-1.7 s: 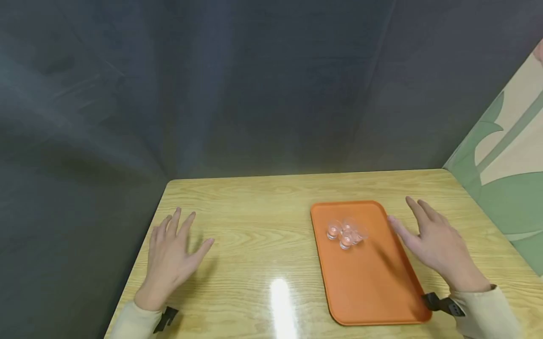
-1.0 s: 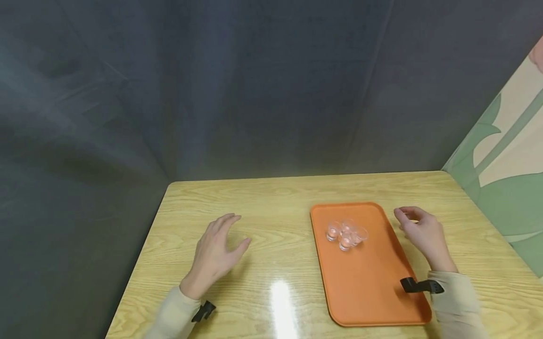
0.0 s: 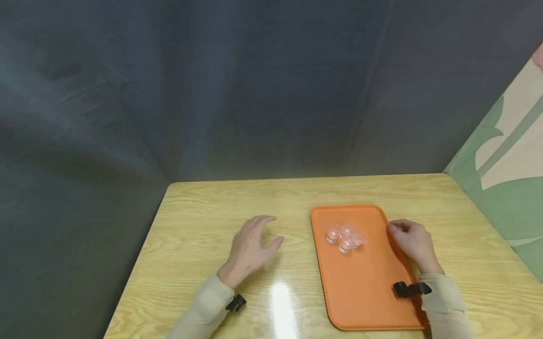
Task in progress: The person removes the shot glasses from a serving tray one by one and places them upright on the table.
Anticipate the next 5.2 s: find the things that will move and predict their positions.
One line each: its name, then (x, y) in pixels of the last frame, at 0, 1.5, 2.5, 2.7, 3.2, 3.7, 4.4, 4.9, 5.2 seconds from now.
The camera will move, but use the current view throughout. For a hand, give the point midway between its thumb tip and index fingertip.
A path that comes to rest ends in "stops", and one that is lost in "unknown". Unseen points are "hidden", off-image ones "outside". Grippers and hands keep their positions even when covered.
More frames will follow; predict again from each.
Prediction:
clear shot glass: (333, 234) (333, 234) (333, 233) (332, 233) (330, 233) (325, 230) (308, 225) (294, 225) (284, 225)
left hand: (285, 228) (333, 226) (343, 230) (343, 230) (340, 232) (337, 231) (322, 223) (307, 222) (298, 222)

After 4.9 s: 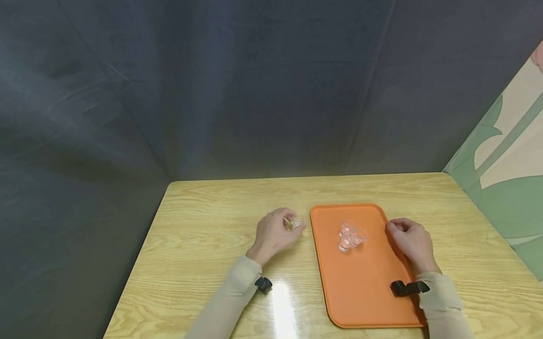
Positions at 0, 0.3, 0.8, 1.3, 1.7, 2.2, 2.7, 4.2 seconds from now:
clear shot glass: (294, 223) (284, 224) (265, 222) (241, 223) (224, 224) (204, 226) (200, 227) hidden
left hand: (307, 220) (298, 221) (279, 220) (255, 221) (238, 220) (216, 221) (210, 221) (242, 211)

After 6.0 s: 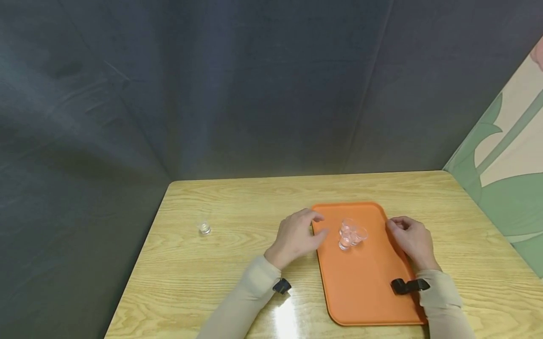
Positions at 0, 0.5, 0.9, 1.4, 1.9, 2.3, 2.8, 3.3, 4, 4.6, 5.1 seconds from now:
clear shot glass: (345, 241) (345, 241) (345, 241) (345, 241) (345, 240) (344, 239) (337, 237) (324, 234) (307, 229) (279, 227) (260, 223)
left hand: (332, 225) (348, 234) (351, 237) (358, 238) (361, 238) (358, 238) (349, 237) (338, 234) (319, 228) (292, 225) (272, 222)

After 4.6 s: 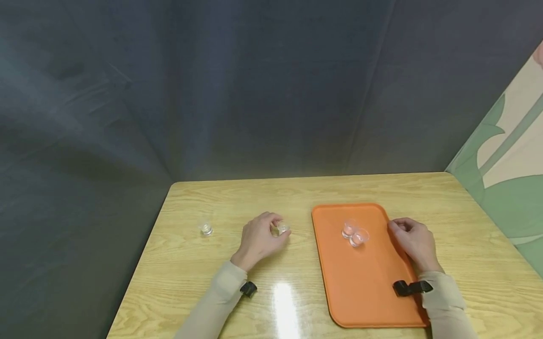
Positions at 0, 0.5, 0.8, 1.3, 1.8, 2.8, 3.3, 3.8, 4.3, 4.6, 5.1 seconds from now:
clear shot glass: (280, 228) (262, 224) (249, 225) (230, 228) (218, 226) stops
left hand: (293, 225) (274, 222) (262, 223) (241, 223) (229, 223) (224, 221) (229, 221) (240, 221) (259, 222) (268, 225) (287, 225)

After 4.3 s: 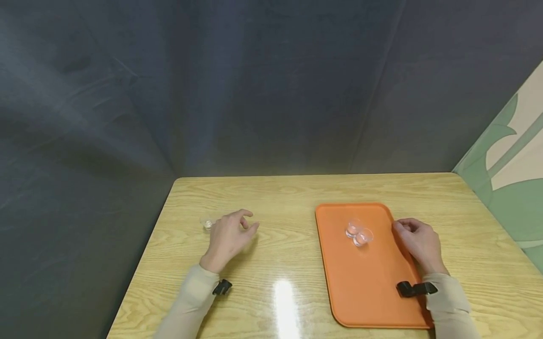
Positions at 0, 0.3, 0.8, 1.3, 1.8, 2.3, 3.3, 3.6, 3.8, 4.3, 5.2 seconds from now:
left hand: (262, 220) (271, 223) (289, 224) (306, 225) (326, 228) (344, 229) (363, 222) (365, 223) (365, 223) (366, 222) (360, 222)

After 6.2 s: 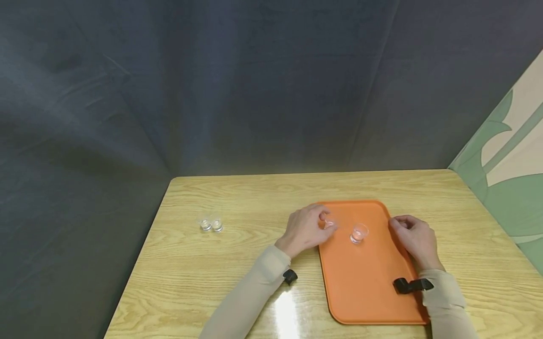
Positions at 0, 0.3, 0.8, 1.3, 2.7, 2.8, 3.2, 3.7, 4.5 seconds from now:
clear shot glass: (327, 222) (321, 222) (311, 221) (294, 223) (240, 235) (236, 235) (222, 235) (209, 234) (205, 231)
left hand: (340, 220) (333, 220) (324, 221) (306, 222) (250, 234) (247, 234) (233, 233) (220, 234) (214, 229)

